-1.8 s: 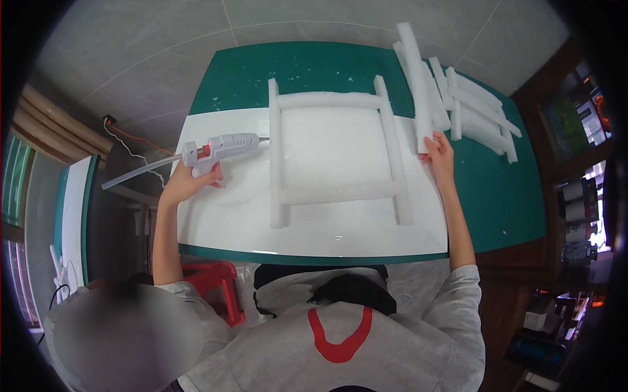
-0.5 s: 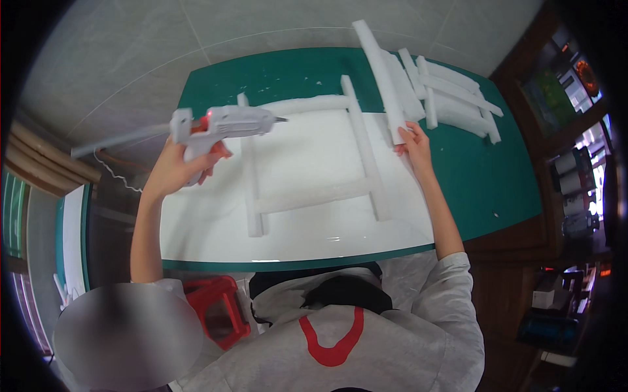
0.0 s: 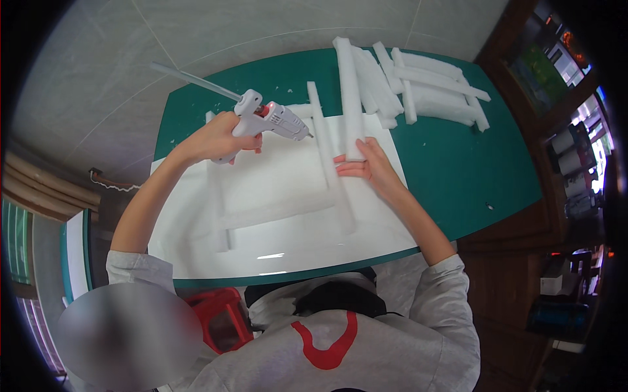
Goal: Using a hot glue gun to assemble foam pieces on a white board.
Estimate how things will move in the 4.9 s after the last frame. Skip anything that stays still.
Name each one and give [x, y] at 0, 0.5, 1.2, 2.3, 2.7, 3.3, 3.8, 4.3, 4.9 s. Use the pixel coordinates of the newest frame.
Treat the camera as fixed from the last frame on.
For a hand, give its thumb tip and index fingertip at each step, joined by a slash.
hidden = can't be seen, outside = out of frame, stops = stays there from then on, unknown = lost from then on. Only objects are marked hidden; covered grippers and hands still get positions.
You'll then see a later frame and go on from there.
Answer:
white hot glue gun: [261, 118] [272, 125] [270, 126] [149, 157] [159, 154] [172, 155] [176, 155] stops
long white foam strip: [349, 96] [372, 82] [379, 81] [261, 148] [260, 146] [261, 154] [262, 157] [264, 148] [264, 155]
left hand: [259, 142]/[258, 140] [266, 152]/[264, 147] [262, 153]/[262, 147] [165, 170]/[156, 165] [181, 167]/[165, 157] [193, 168]/[178, 158] [197, 168]/[182, 157] stops
right hand: [359, 140]/[353, 144] [382, 127]/[375, 130] [390, 125]/[383, 128] [342, 143]/[329, 130] [338, 143]/[328, 130] [343, 148]/[326, 142] [347, 153]/[330, 144] stops

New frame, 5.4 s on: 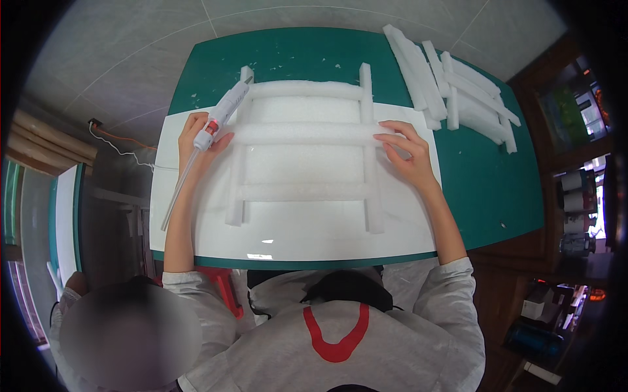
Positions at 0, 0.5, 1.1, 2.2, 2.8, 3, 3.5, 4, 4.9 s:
white hot glue gun: [218, 118] [218, 118] [190, 109] [214, 121] stops
left hand: [229, 135]/[216, 122] [229, 133]/[215, 124] [208, 126]/[194, 116] [197, 136]/[197, 113] [233, 128]/[219, 118] [233, 130]/[220, 122] [233, 130]/[220, 125] [232, 130]/[226, 136] [234, 131]/[226, 142]
right hand: [389, 147]/[378, 137] [390, 146]/[378, 137] [391, 146]/[378, 137] [391, 144]/[378, 136] [387, 138]/[387, 128] [386, 136]/[395, 120] [383, 135]/[389, 128] stops

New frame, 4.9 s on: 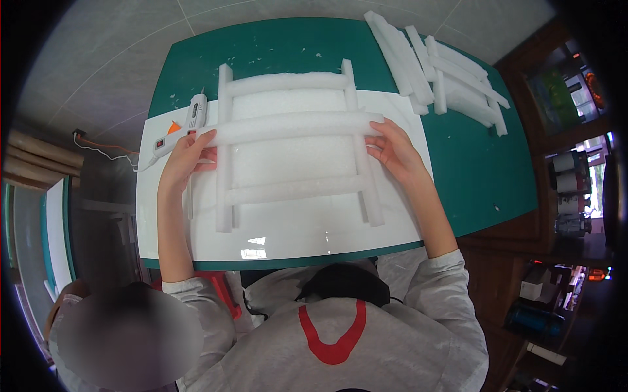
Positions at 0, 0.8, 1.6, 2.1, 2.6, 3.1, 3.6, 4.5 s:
long white foam strip: [291, 125] [292, 127] [291, 127] [291, 127] [292, 127] [291, 126] [294, 124] [305, 121]
left hand: [215, 129]/[208, 141] [216, 130]/[209, 141] [215, 130]/[210, 141] [215, 130]/[210, 141] [211, 127]/[208, 139] [193, 169]/[202, 161] [208, 170]/[226, 169] [228, 180]/[243, 173]
right hand: [373, 124]/[372, 118] [371, 126]/[372, 118] [372, 126]/[373, 117] [373, 126]/[372, 117] [375, 123]/[374, 119] [392, 153]/[381, 154] [381, 158]/[369, 158] [379, 153]/[353, 154]

